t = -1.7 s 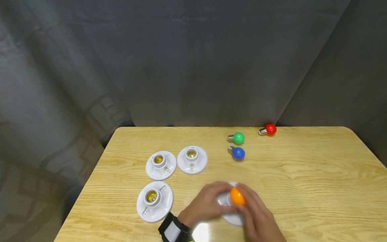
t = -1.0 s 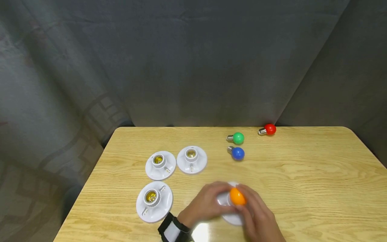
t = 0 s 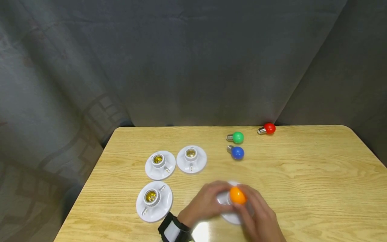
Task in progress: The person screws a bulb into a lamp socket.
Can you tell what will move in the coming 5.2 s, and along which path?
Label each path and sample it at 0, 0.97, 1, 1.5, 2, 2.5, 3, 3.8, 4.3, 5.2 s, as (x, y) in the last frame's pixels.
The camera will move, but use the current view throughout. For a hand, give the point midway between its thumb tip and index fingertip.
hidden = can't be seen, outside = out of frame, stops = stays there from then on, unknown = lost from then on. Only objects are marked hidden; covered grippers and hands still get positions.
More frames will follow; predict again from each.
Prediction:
orange light bulb: (238, 196) (236, 195) (237, 195) (237, 195) (237, 195) (237, 195) (238, 195) (249, 187) (268, 174) (298, 148)
white lamp socket: (233, 203) (232, 202) (232, 202) (233, 203) (233, 203) (233, 203) (233, 203) (243, 196) (262, 183) (290, 158)
left hand: (241, 201) (241, 201) (241, 201) (242, 201) (241, 201) (241, 201) (242, 200) (239, 193) stops
right hand: (239, 197) (241, 196) (241, 195) (241, 195) (241, 195) (239, 195) (240, 195) (252, 188) (270, 175) (304, 149)

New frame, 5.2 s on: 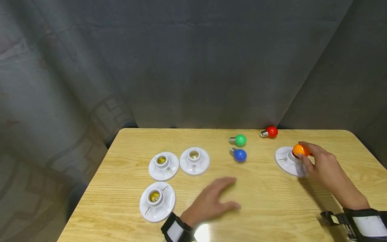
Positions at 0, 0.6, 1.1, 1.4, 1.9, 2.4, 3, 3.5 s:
orange light bulb: (301, 151) (305, 145) (308, 144) stops
white lamp socket: (293, 161) (297, 155) stops
right hand: (306, 152) (311, 146) (313, 145) (313, 144) (312, 144) (291, 140) (252, 149) (242, 153)

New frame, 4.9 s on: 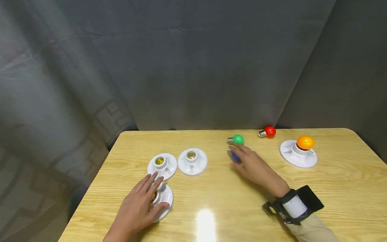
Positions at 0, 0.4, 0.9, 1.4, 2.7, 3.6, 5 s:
white lamp socket: (158, 200) (158, 200) (155, 200) (155, 200) (161, 200) (186, 196) (216, 192)
left hand: (167, 193) (165, 193) (166, 195) (163, 201) (168, 199) (193, 197) (223, 191)

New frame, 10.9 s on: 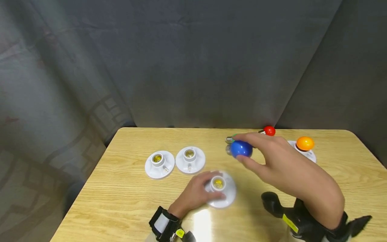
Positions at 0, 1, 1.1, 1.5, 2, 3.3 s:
white lamp socket: (219, 188) (219, 188) (219, 188) (219, 187) (222, 180) (226, 171)
blue light bulb: (241, 149) (240, 153) (239, 154) (235, 155) (234, 151) (232, 149)
left hand: (227, 188) (227, 187) (227, 187) (227, 187) (231, 178) (234, 169)
right hand: (237, 152) (234, 153) (232, 154) (229, 156) (230, 152) (230, 150)

